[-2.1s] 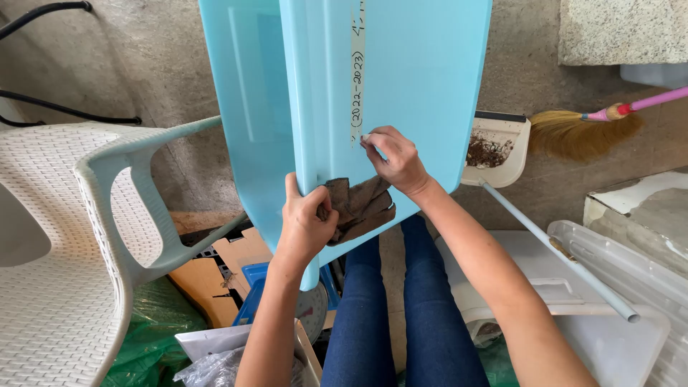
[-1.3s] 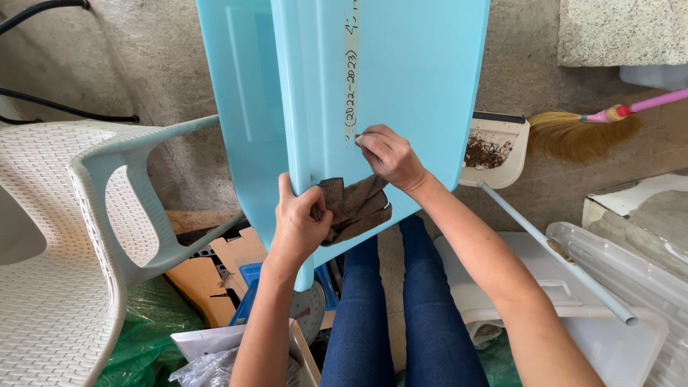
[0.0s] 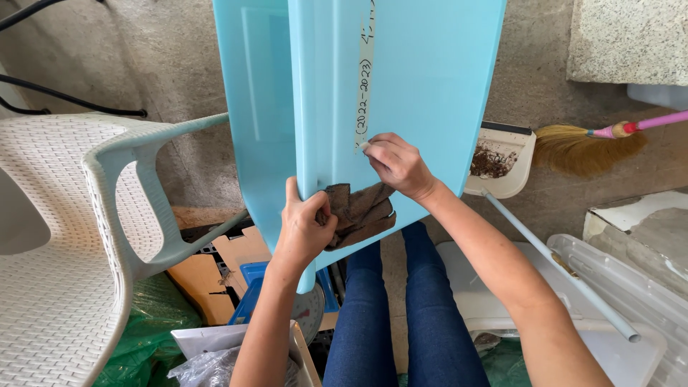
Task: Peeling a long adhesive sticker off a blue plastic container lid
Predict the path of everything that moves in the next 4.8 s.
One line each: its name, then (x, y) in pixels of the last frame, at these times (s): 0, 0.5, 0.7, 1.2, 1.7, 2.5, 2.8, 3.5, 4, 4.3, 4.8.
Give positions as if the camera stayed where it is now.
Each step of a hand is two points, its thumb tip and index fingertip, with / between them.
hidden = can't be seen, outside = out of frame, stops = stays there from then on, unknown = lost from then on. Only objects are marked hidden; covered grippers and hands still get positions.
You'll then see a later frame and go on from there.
right hand: (367, 146)/(365, 149) (370, 142)/(372, 132) (366, 149)/(372, 144) (380, 120)/(381, 116) (367, 143)/(370, 145) (384, 88)/(386, 87) (372, 149)/(373, 130) (368, 137)/(371, 136) (366, 129)/(372, 127) (370, 123)/(370, 123) (371, 117)/(369, 119)

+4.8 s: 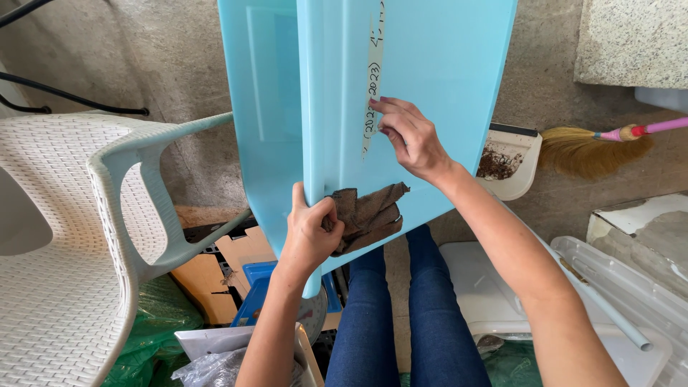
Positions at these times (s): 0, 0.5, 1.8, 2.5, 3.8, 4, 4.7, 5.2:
right hand: (380, 121)/(378, 124) (387, 139)/(372, 134) (371, 122)/(381, 123) (385, 104)/(387, 111) (368, 116)/(370, 104) (369, 109)/(374, 110) (380, 93)/(386, 96) (386, 81)/(390, 84)

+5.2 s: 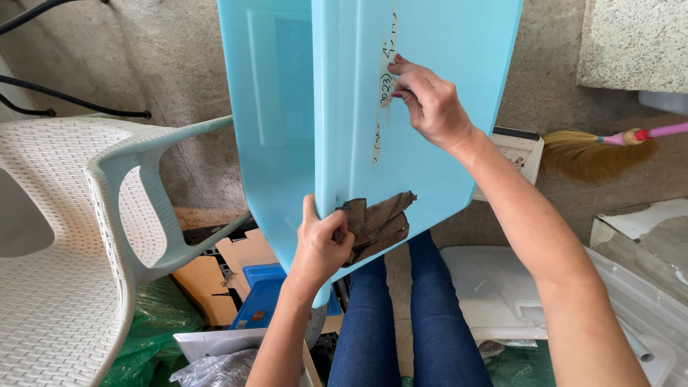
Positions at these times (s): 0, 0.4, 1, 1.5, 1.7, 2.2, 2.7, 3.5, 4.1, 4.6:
light blue plastic container: (365, 129) (366, 126) (365, 124) (367, 125) (367, 126) (372, 130) (394, 136) (369, 117) (363, 116) (361, 119)
brown cloth rag: (375, 227) (374, 229) (374, 226) (373, 226) (373, 225) (375, 224) (377, 226) (362, 231) (360, 231) (357, 233)
long handwritten tape sticker: (386, 85) (388, 89) (382, 86) (382, 85) (382, 83) (382, 84) (387, 83) (361, 82) (354, 87) (349, 89)
crumpled white sticker scrap: hidden (441, 18) (425, 71) (417, 109) (419, 112) (437, 110) (522, 171) (464, 180) stops
left hand: (341, 235)/(339, 237) (341, 239)/(339, 240) (339, 235)/(335, 237) (338, 226)/(334, 234) (337, 226)/(334, 233) (336, 225)/(333, 230) (340, 228)/(338, 233) (329, 239)/(328, 244) (327, 240)/(326, 244) (324, 242)/(322, 244)
right hand: (393, 87)/(397, 90) (460, 7)/(458, 11) (434, 55)/(447, 92) (421, 105)/(415, 120) (421, 114)/(424, 131) (446, 115)/(442, 132) (513, 178)/(515, 175) (502, 197)/(497, 201) (493, 197)/(493, 204) (494, 198)/(494, 201)

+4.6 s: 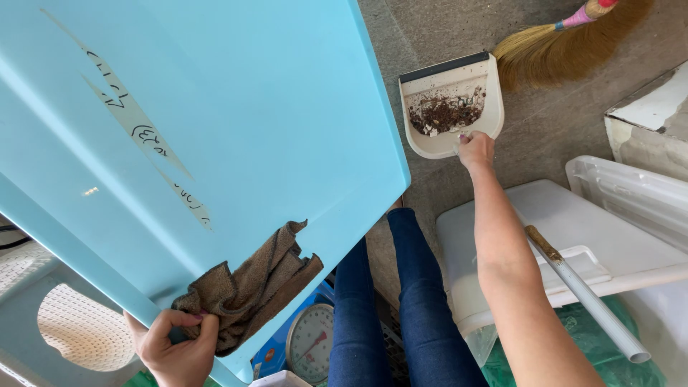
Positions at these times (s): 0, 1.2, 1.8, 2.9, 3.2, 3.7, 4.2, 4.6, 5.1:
light blue plastic container: (191, 159) (211, 180) (162, 216) (169, 209) stops
brown cloth rag: (249, 290) (250, 288) (222, 310) (231, 311) stops
long handwritten tape sticker: (147, 137) (157, 139) (124, 166) (138, 169) (133, 170) (126, 172) (132, 170) (126, 171) (115, 179)
left hand: (203, 323)/(192, 332) (205, 312)/(195, 320) (191, 321)/(177, 335) (203, 321)/(189, 337) stops
right hand: (463, 143)/(464, 147) (415, 130)/(414, 126) (166, 201)/(158, 201) (172, 189)/(170, 195) (168, 199)/(170, 203) (162, 199)/(166, 207) (169, 197)/(163, 198) (162, 199)/(163, 207) (151, 207)/(156, 216)

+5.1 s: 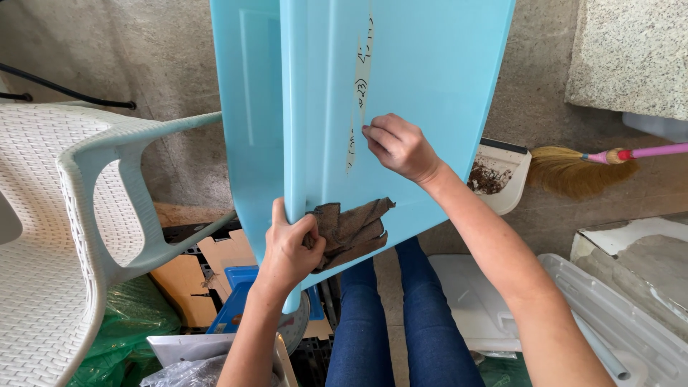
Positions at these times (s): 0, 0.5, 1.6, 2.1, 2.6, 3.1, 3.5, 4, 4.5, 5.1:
right hand: (368, 125)/(366, 132) (374, 118)/(367, 115) (373, 126)/(369, 128) (368, 127)/(367, 130) (376, 115)/(373, 115) (370, 127)/(369, 127) (368, 125)/(366, 126) (367, 123)/(370, 110) (387, 82)/(383, 89) (388, 86)/(388, 92)

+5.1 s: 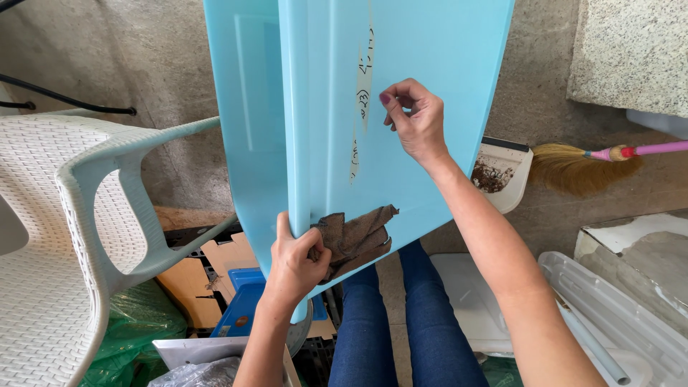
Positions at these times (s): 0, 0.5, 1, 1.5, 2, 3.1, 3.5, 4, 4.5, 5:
light blue plastic container: (351, 134) (351, 141) (347, 150) stops
right hand: (384, 94)/(384, 99) (367, 148)/(357, 146) (356, 184)/(357, 185) (359, 186)/(359, 188) (360, 184)/(359, 187) (361, 181)/(359, 184) (361, 185)/(357, 186) (368, 177)/(367, 180) (360, 180)/(358, 183) (364, 175)/(374, 158)

